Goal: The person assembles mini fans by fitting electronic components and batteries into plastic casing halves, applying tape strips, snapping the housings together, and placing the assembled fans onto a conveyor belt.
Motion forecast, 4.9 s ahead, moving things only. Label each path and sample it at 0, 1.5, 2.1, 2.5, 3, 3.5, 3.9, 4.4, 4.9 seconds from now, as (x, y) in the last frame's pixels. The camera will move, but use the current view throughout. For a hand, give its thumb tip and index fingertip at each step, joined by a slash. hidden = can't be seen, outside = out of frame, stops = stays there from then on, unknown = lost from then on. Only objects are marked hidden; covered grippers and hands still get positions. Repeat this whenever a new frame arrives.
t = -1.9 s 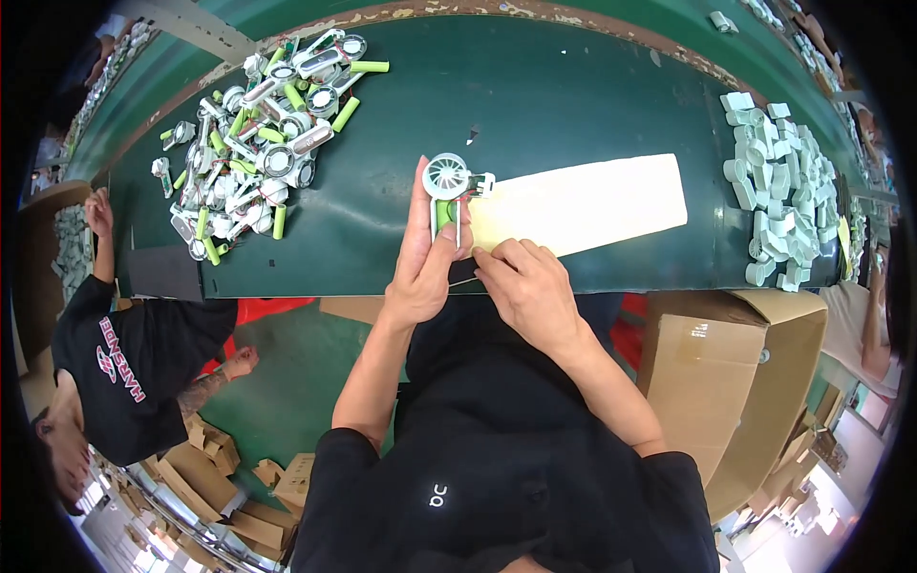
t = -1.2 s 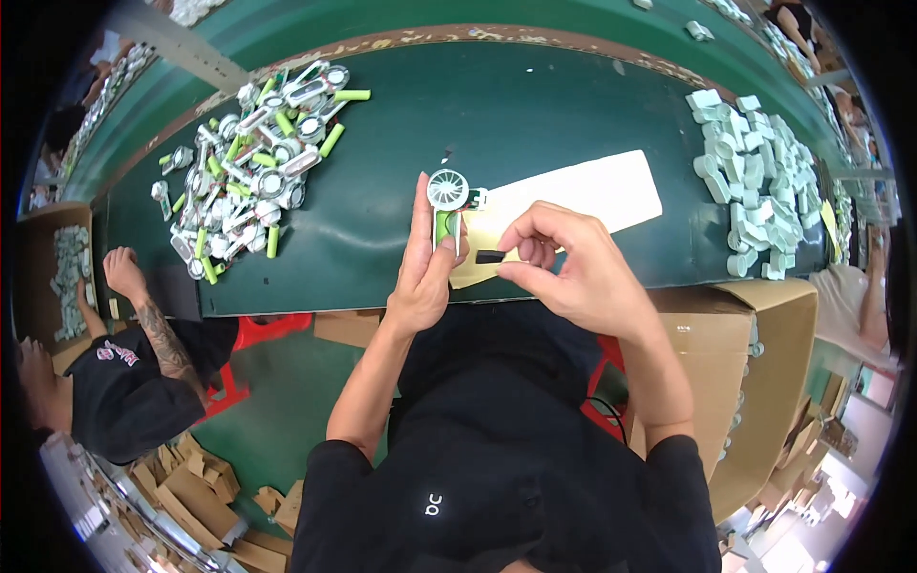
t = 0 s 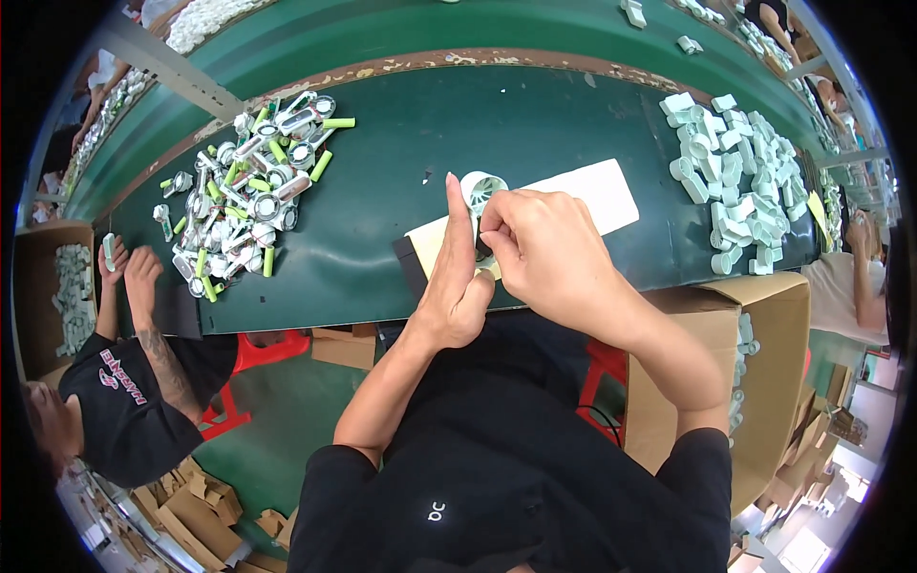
mint fan casing: (483, 208) (488, 212) (474, 211) (462, 209) (470, 215) (484, 227) (486, 233) (508, 219) (498, 220)
fan electronics with green battery: hidden hidden hidden hidden (496, 221) (510, 236) (513, 249) (538, 229) (528, 238)
black tape strip: hidden (494, 249) (484, 245) (477, 243) (469, 240) (480, 243) (482, 249) (500, 239) (491, 237)
left hand: (483, 259)/(446, 178) (484, 262)/(462, 182) (478, 255)/(441, 180) (465, 244)/(443, 181) (468, 251)/(440, 178) (479, 243)/(487, 211) (483, 246)/(493, 222) (489, 252)/(499, 196) (484, 239)/(505, 217)
right hand: (497, 233)/(503, 232) (507, 244)/(507, 236) (481, 238)/(485, 231) (476, 239)/(471, 227) (551, 249)/(616, 134) (478, 292)/(500, 177) (485, 286)/(503, 186) (504, 276)/(524, 171) (496, 277)/(519, 171)

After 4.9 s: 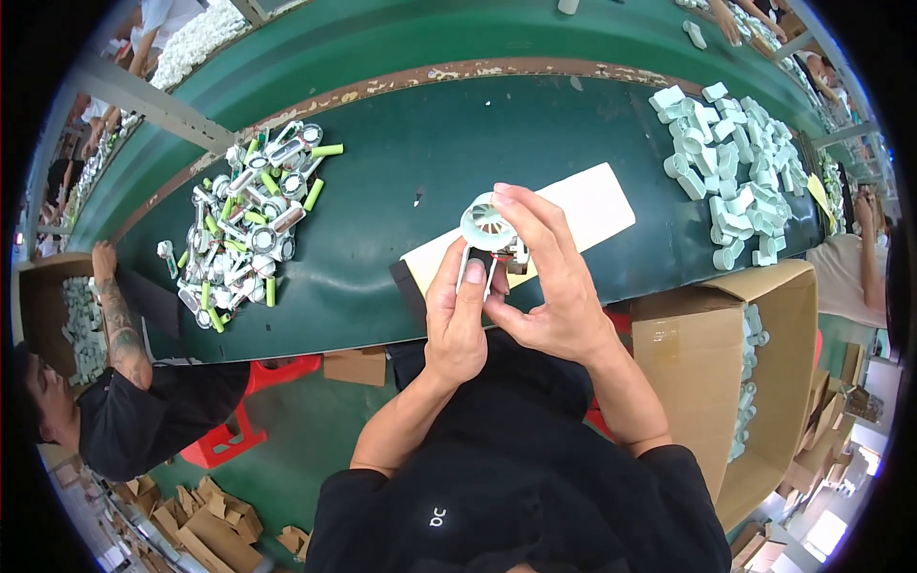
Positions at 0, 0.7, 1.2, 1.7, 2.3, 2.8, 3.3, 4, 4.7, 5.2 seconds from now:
mint fan casing: (486, 242) (454, 241) (463, 244) (463, 243) (464, 248) (476, 251) (521, 272) (500, 254) (451, 129) (349, 17)
fan electronics with green battery: (517, 256) (513, 228) (494, 242) (500, 242) (498, 245) (503, 250) (539, 282) (495, 252) (451, 127) hidden
yellow tape backing sheet: (559, 215) (559, 215) (559, 215) (559, 215) (559, 215) (559, 215) (559, 215) (559, 215) (526, 236) (531, 247)
left hand: (474, 262)/(494, 237) (458, 272)/(459, 235) (476, 258)/(477, 227) (472, 268)/(455, 211) (471, 272)/(449, 208) (481, 274)/(460, 205) (523, 303)/(514, 246) (502, 281)/(511, 248) (452, 137)/(455, 136) (368, 21)/(341, 31)
right hand: (489, 298)/(500, 193) (524, 224)/(523, 192) (497, 259)/(511, 213) (501, 254)/(513, 217) (497, 263)/(500, 225) (500, 264)/(503, 224) (545, 213)/(526, 237) (555, 185)/(542, 199) (551, 202)/(553, 212) (519, 230)/(529, 231)

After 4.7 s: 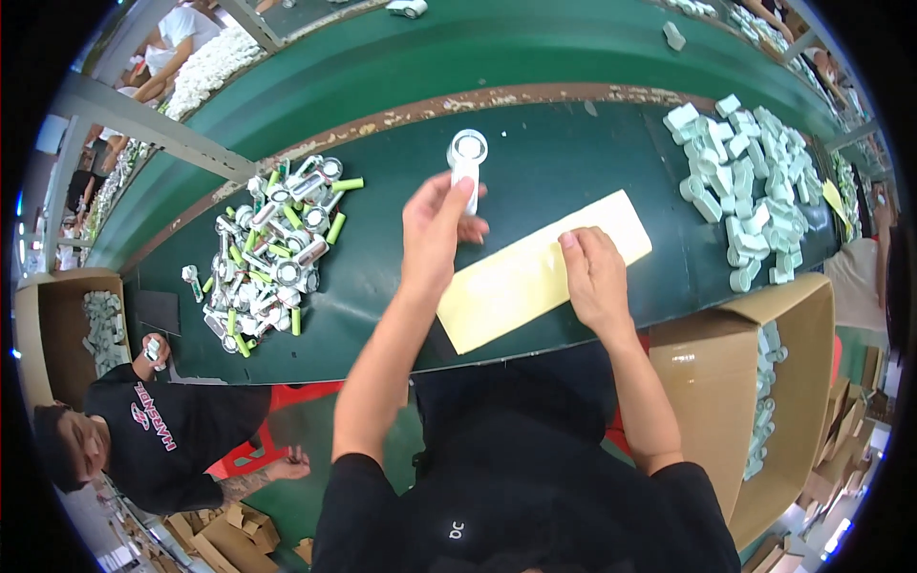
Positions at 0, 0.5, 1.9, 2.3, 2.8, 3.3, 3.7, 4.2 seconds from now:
mint fan casing: (466, 168) (361, 47) (426, 26) (426, 26) (426, 26) (426, 26) hidden hidden
yellow tape backing sheet: (542, 272) (553, 287) stops
mint fan casing: (701, 198) (701, 198) (701, 198) (701, 198) (691, 203) (528, 106) (366, 255) (462, 275)
fan electronics with green battery: hidden hidden (343, 268) (422, 243) (474, 231) (531, 220) (579, 243) (570, 257)
left hand: (467, 176)/(470, 173) (380, 50)/(354, 60) (307, 245)/(302, 233) (483, 175)/(490, 154) (675, 203)/(680, 179) (481, 135)/(471, 84) (335, 259)/(354, 227) (442, 270)/(464, 255)
right hand: (566, 238)/(568, 247) (535, 265)/(545, 265) (347, 288)/(379, 259) (437, 257)/(443, 240) (498, 288)/(496, 256) (530, 241)/(549, 213) (576, 267)/(588, 236) (581, 282)/(583, 245)

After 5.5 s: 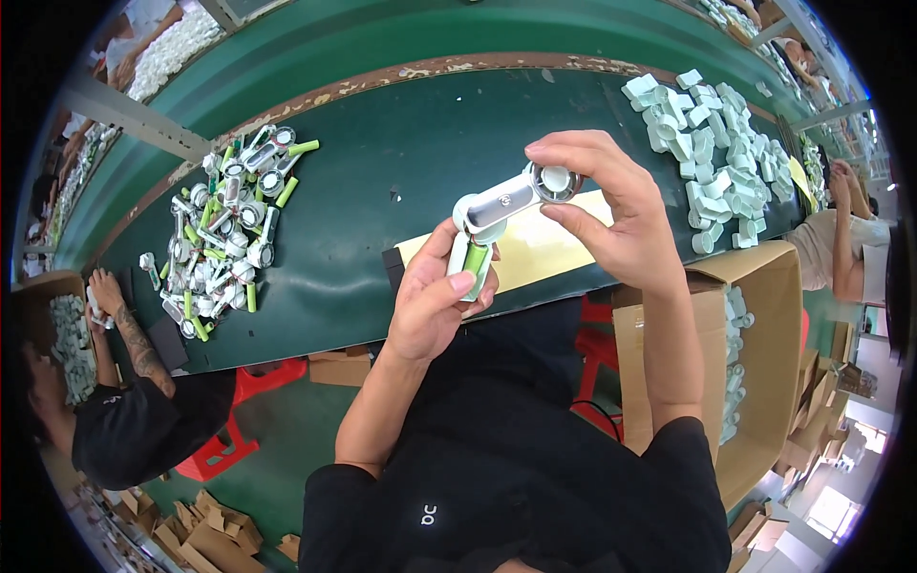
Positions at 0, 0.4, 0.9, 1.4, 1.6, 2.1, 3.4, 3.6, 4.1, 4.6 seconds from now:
mint fan casing: (470, 251) (461, 246) (453, 236) (453, 247) (448, 250) (439, 257) (360, 226) (310, 225) (337, 276) (343, 283)
fan electronics with green battery: (516, 196) (507, 206) (508, 219) (481, 228) (478, 227) (478, 246) (407, 227) (333, 205) (364, 260) (361, 257)
left hand: (465, 272)/(482, 211) (471, 257)/(462, 197) (452, 247)/(450, 195) (443, 293)/(441, 204) (431, 292)/(435, 203) (433, 295)/(419, 209) (378, 263)/(336, 198) (332, 259)/(290, 198) (353, 304)/(321, 249) (363, 315)/(322, 256)
right hand: (549, 208)/(534, 158) (544, 219)/(526, 168) (539, 241)/(532, 190) (508, 255)/(505, 208) (488, 275)/(481, 231) (453, 252)/(462, 244) (452, 233)/(455, 221) (431, 283)/(425, 266) (405, 268)/(403, 245) (406, 265)/(411, 262)

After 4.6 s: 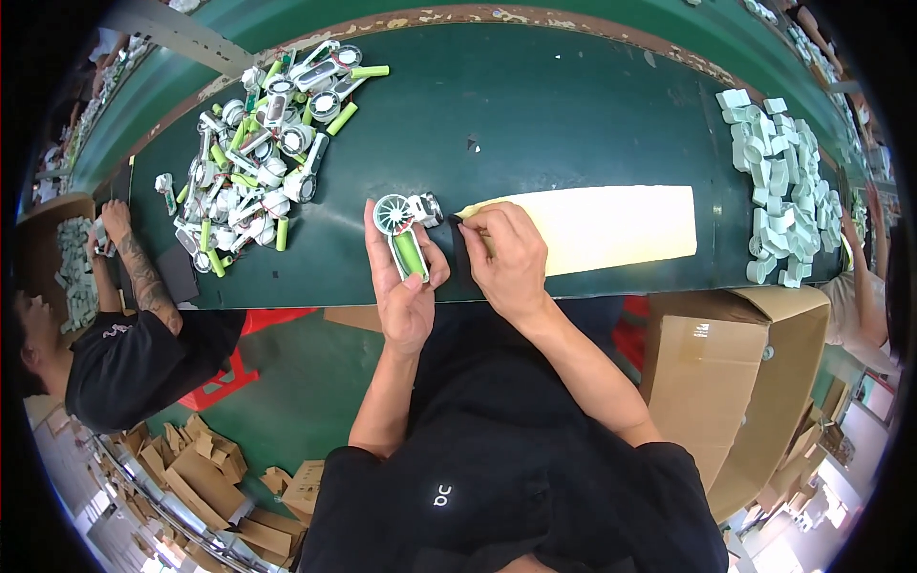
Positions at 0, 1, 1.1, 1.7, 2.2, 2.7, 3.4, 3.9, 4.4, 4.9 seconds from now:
yellow tape backing sheet: (579, 229) (597, 249) (644, 263) stops
mint fan casing: (400, 236) (432, 237) (432, 237) (476, 254) (491, 246) (487, 245) (491, 243) (488, 235) (488, 223) (473, 226)
fan electronics with green battery: (426, 209) (455, 213) (454, 215) (515, 248) (561, 263) (531, 234) hidden hidden hidden hidden
black tape strip: (456, 223) (491, 234) (510, 230) (602, 125) (589, 142) (545, 287) (500, 300) (501, 284) (499, 270) (489, 255)
left hand: (418, 277)/(373, 198) (451, 278)/(398, 200) (451, 279)/(401, 199) (480, 307)/(432, 186) (482, 295)/(451, 179) (483, 295)/(443, 176) (483, 296)/(455, 178) (500, 293)/(452, 178) (502, 267)/(457, 181) (492, 278)/(441, 177)
right hand: (469, 224)/(476, 223) (502, 232)/(507, 228) (517, 234)/(522, 229) (526, 270)/(586, 153) (535, 273)/(596, 162) (560, 291)/(577, 273) (523, 299)/(534, 288) (531, 277)/(537, 273) (525, 264)/(528, 255) (526, 269)/(525, 264)

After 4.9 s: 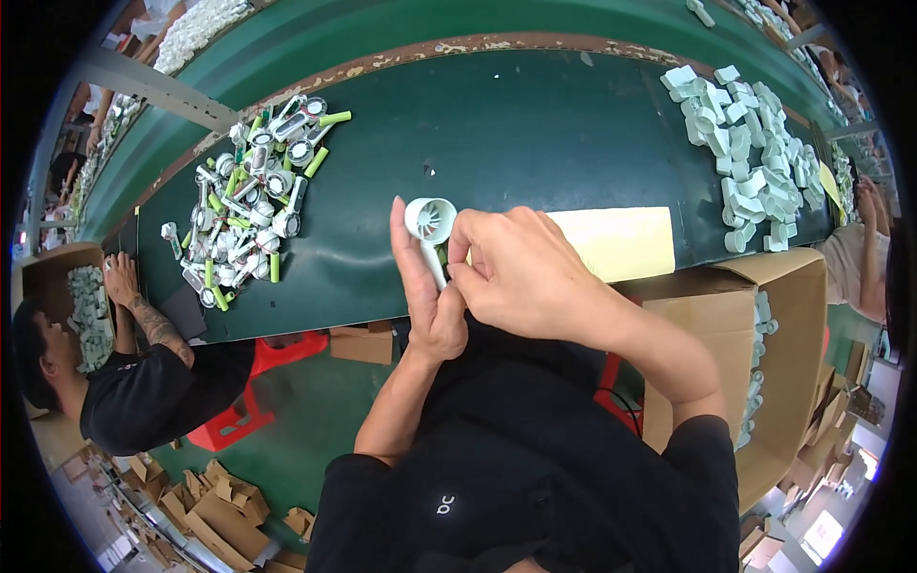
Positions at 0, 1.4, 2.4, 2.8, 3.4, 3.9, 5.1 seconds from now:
mint fan casing: (431, 236) (442, 230) (461, 236) (468, 237) (490, 217) (461, 221) (473, 230)
fan electronics with green battery: hidden hidden (498, 233) (503, 236) (527, 220) (493, 238) (508, 242)
black tape strip: (443, 258) hidden (464, 260) (470, 260) (490, 244) hidden hidden
left hand: (455, 281)/(399, 198) (457, 275)/(415, 200) (466, 259)/(474, 217) (475, 259)/(493, 242) (486, 258)/(508, 218) (451, 245)/(477, 235) (473, 256)/(478, 219)
right hand: (476, 265)/(476, 261) (465, 259)/(462, 243) (485, 279)/(468, 192) (492, 281)/(475, 194) (504, 268)/(502, 171) (488, 284)/(484, 187) (511, 254)/(516, 212)

